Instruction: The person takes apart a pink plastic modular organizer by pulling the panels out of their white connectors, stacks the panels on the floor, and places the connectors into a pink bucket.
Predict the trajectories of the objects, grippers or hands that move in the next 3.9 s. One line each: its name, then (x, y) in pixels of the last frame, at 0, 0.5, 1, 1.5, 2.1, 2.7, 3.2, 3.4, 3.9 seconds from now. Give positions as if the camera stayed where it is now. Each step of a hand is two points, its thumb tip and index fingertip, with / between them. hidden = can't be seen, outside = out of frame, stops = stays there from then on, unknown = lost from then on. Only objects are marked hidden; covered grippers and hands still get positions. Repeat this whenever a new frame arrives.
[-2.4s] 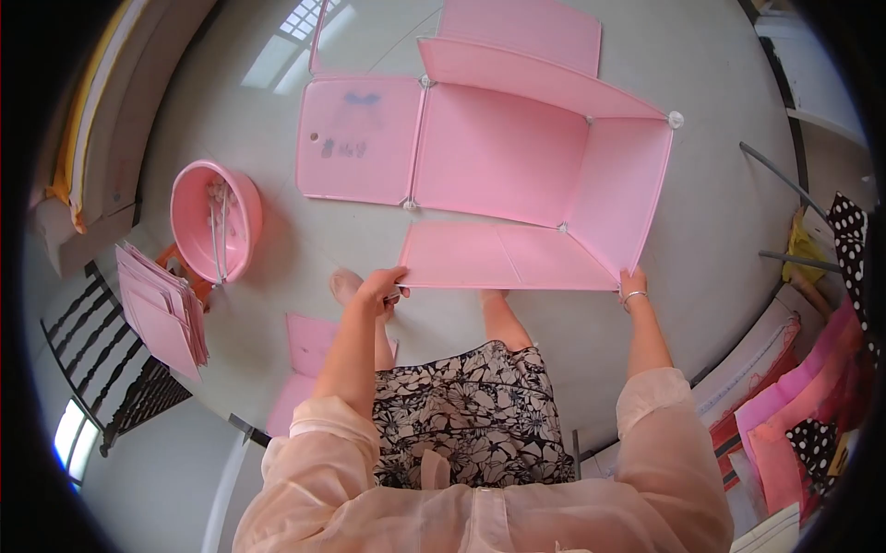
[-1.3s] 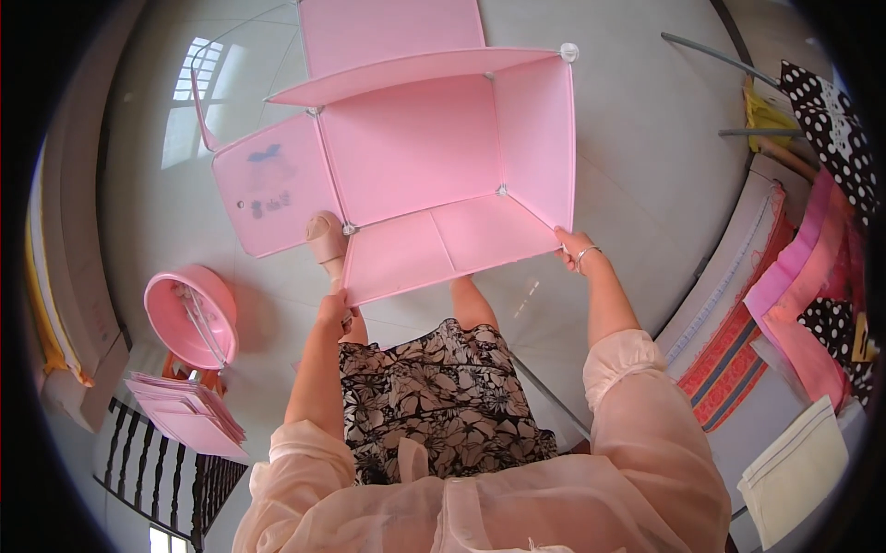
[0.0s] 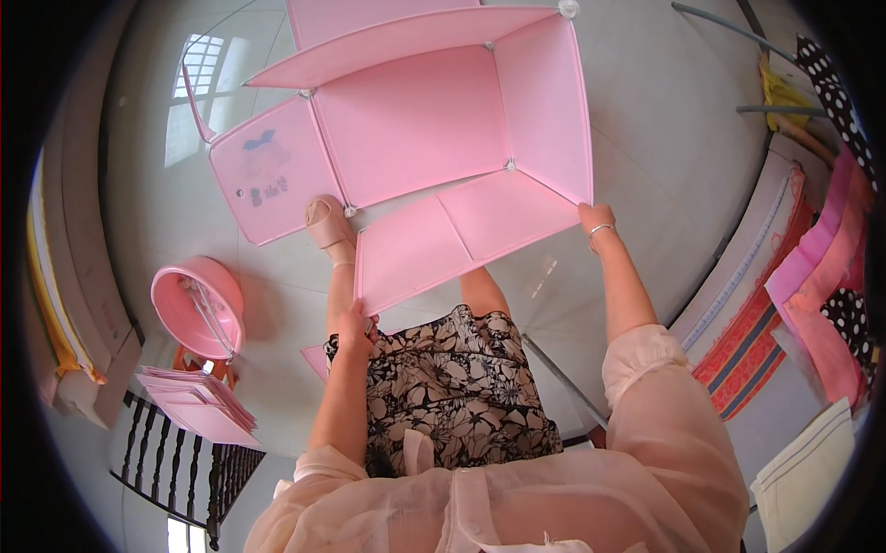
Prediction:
pink panel with center seam: (457, 232) (449, 228) (477, 225) (500, 244) (545, 262) (381, 310) (205, 424) (201, 423) (206, 412)
handful of white connectors: hidden hidden (403, 340) (492, 386) (505, 422) (369, 531) (281, 527) (257, 498) (222, 439)
left hand: (359, 297)/(370, 303) (346, 281)/(353, 291) (396, 309)/(403, 317) (492, 356)/(500, 361) (514, 393)/(522, 396) (345, 521)/(359, 524) (256, 524)/(261, 522) (241, 497)/(246, 497) (210, 441)/(210, 436)
right hand: (583, 205)/(586, 217) (579, 209)/(583, 224) (589, 232)/(581, 254) (578, 251)/(582, 259) (639, 291)/(641, 304) (545, 434)/(545, 431) (311, 540)/(308, 524) (291, 530)/(291, 516) (323, 509)/(326, 496)

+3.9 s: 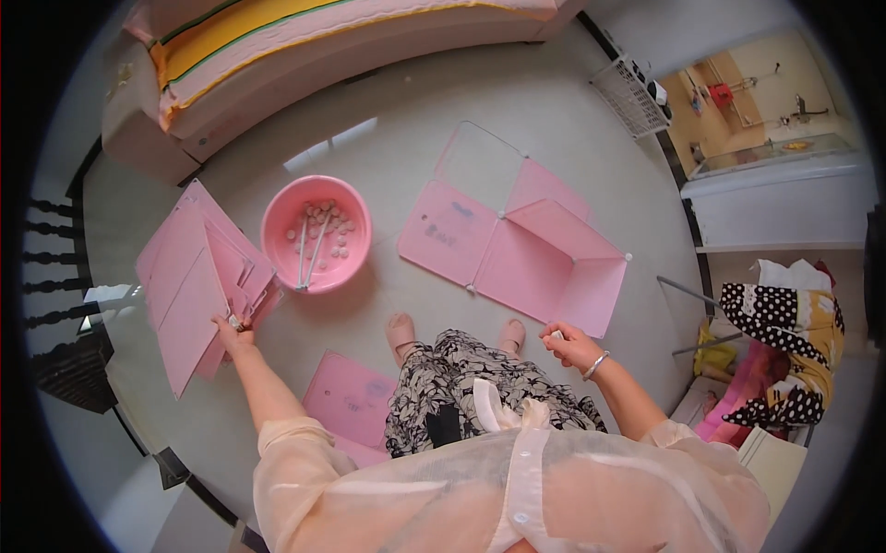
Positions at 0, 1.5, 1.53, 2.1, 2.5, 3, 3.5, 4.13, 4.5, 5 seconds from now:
pink panel with center seam: (187, 297) (198, 272) stops
large plain pink panel: (561, 228) (561, 228) (561, 228) (561, 228) (561, 228) (543, 227) (540, 227) (537, 223) (537, 233) (540, 234)
round white connector: (629, 256) (629, 256) (629, 256) (629, 256) (629, 256) hidden hidden hidden (595, 251) hidden
handful of white connectors: (235, 324) (545, 338) (545, 337) hidden hidden hidden hidden hidden hidden hidden
left hand: (216, 310)/(229, 307) (555, 318)/(553, 324) (555, 319)/(552, 325) (557, 294)/(550, 298) (577, 250)/(573, 247) (567, 249)/(559, 247) (567, 249)/(560, 249) (566, 246)/(560, 245) (563, 263)/(556, 262) (563, 261)/(560, 260)
right hand: (545, 341)/(544, 339) (608, 355)/(605, 355) (608, 355)/(605, 356) (622, 330)/(619, 331) (617, 267)/(617, 265) (583, 266)/(586, 266) (579, 265)/(584, 264) (588, 257)/(585, 260) (592, 263)/(591, 265) (585, 279)/(586, 286)

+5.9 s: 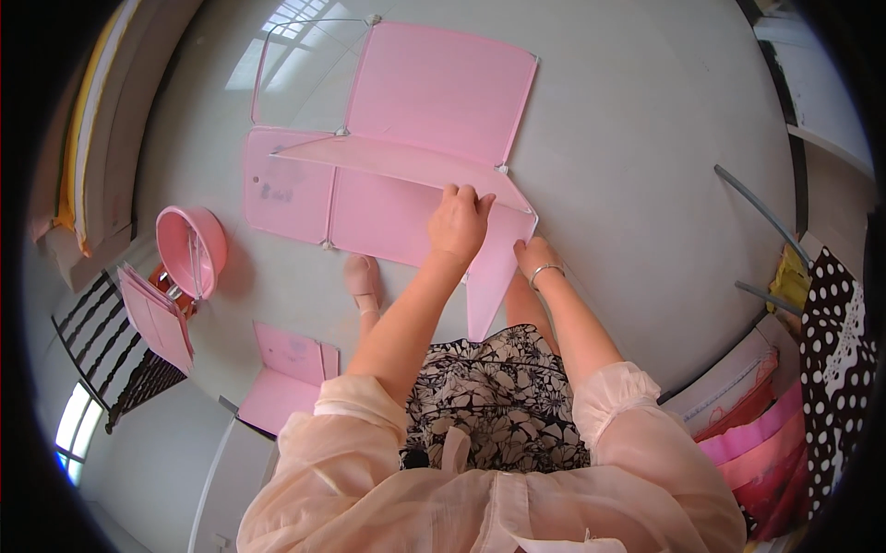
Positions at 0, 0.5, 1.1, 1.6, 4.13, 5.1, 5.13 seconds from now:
large plain pink panel: (401, 163) (388, 153) (370, 149) (334, 155) (266, 106) (254, 322) (253, 342)
small square pink panel: (496, 270) (440, 287) (354, 297) stops
round white connector: hidden hidden hidden (566, 292) hidden (489, 528) (475, 533)
handful of white connectors: hidden hidden hidden hidden (278, 280) (384, 420) (381, 430)
left hand: (489, 199)/(475, 204) (444, 167)/(447, 184) (421, 212)/(418, 229) (399, 235)/(400, 249) (255, 234)/(273, 262) (338, 401)/(374, 400) (338, 414)/(371, 412)
right hand: (520, 242)/(527, 253) (453, 242)/(459, 253) (444, 282)/(450, 291) (566, 264)/(563, 272) (273, 55)/(296, 47) (357, 135)/(436, 206) (332, 230)/(408, 259)

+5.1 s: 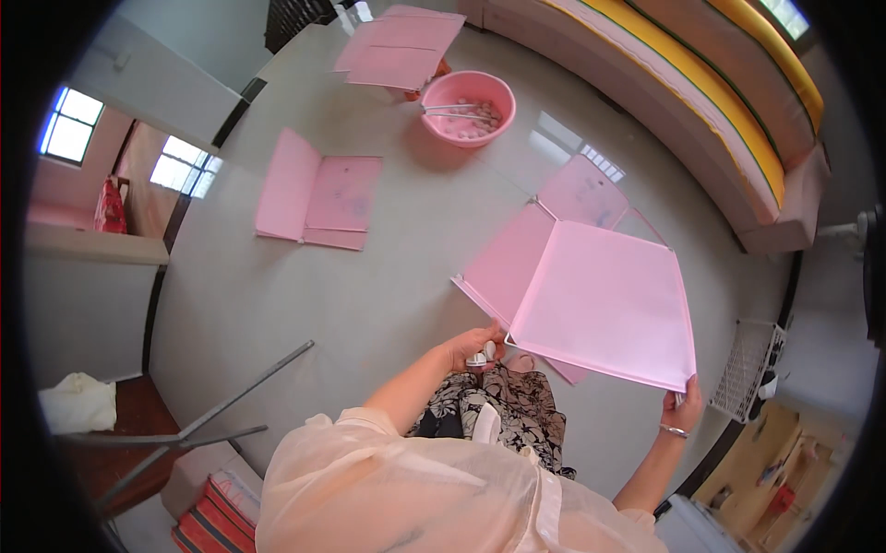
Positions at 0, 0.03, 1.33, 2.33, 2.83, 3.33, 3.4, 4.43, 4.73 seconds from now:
large plain pink panel: (606, 301) (599, 302) (344, 112) (387, 34) (399, 50) (394, 44) (387, 41) (366, 41) (380, 30)
round white connector: (678, 398) (675, 398) (452, 183) (422, 82) (420, 111) (454, 89) (452, 79) (416, 46) (431, 45)
handful of white connectors: (482, 355) (478, 356) (277, 203) (328, 92) (337, 92) (345, 92) (343, 94) (354, 94) (356, 80)
left hand: (498, 321)/(502, 347) (491, 322)/(498, 347) (282, 175)/(284, 185) (333, 81)/(335, 84) (355, 66)/(349, 70) (355, 83)/(355, 87) (349, 86)/(350, 89) (355, 87)/(357, 90) (358, 74)/(360, 74)
right hand: (696, 372)/(685, 376) (691, 371)/(680, 375) (458, 150)/(457, 163) (425, 71)/(424, 78) (428, 102)/(428, 108) (453, 84)/(459, 87) (451, 74)/(457, 77) (409, 42)/(412, 45) (427, 41)/(428, 43)

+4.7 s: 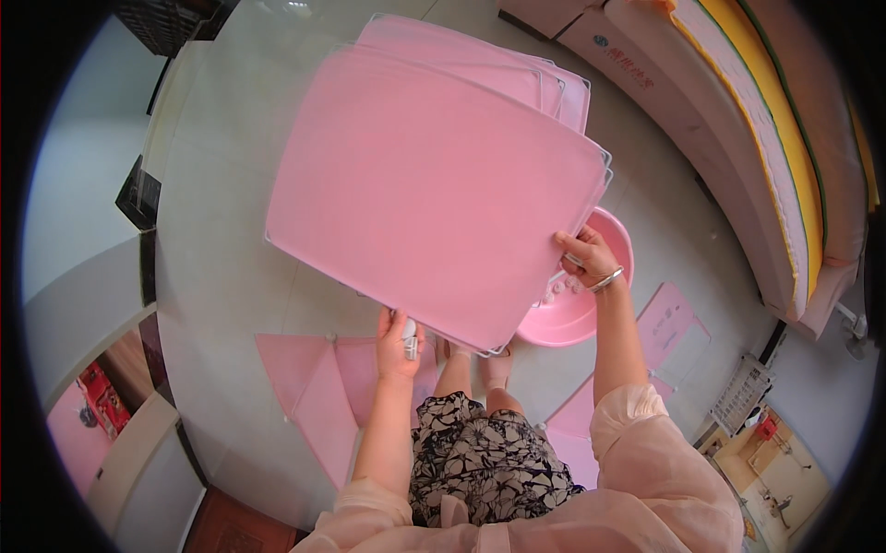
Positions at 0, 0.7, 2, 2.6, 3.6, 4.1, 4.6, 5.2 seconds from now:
large plain pink panel: (432, 196) (482, 173) stops
small square pink panel: (572, 453) (572, 453) (572, 453) (574, 465) (577, 452) (576, 460) (586, 472) (623, 499)
round white connector: (573, 259) (561, 328) hidden hidden hidden hidden hidden hidden
handful of white connectors: (411, 339) (504, 338) hidden hidden hidden hidden hidden hidden
left hand: (400, 306)/(402, 298) (503, 310)/(515, 316) (510, 350)/(508, 355) (610, 403)/(601, 405) (603, 422)/(593, 421) (617, 430)/(608, 427) (615, 436)/(606, 433) (625, 435)/(616, 433)
right hand: (558, 229)/(556, 227) (567, 309)/(557, 313) (562, 469)/(555, 467) (553, 472)/(543, 471) (550, 455)/(537, 454) (550, 461)/(538, 460) (558, 475)/(547, 473) (622, 510)/(613, 509)

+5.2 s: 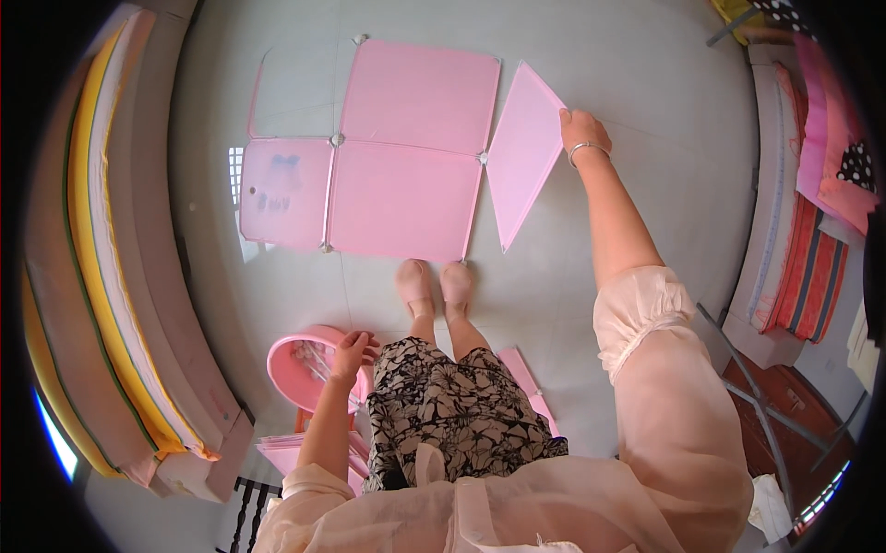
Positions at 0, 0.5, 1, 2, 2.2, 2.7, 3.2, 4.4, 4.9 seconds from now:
small square pink panel: (523, 152) (484, 256) (307, 354) (310, 469) (305, 453) (280, 454) stops
joined pink organizer panels: (404, 200) (404, 200) (404, 200) (404, 200) (404, 200) (404, 200) (404, 200) (421, 144) (499, 54)
left hand: (365, 335)/(373, 337) (363, 348)/(370, 348) (369, 370)/(394, 353) (354, 484)/(352, 480) (335, 455)/(344, 449) (292, 368)/(299, 364) (309, 266)/(316, 265) (302, 191)/(310, 190) (292, 116)/(318, 139)
right hand: (563, 119)/(569, 132) (562, 266)/(569, 272) (437, 303)/(443, 311) (395, 370)/(402, 361) (457, 328)/(463, 323) (523, 311)/(525, 312) (505, 230)/(506, 235) (408, 218)/(413, 210) (478, 92)/(478, 94)

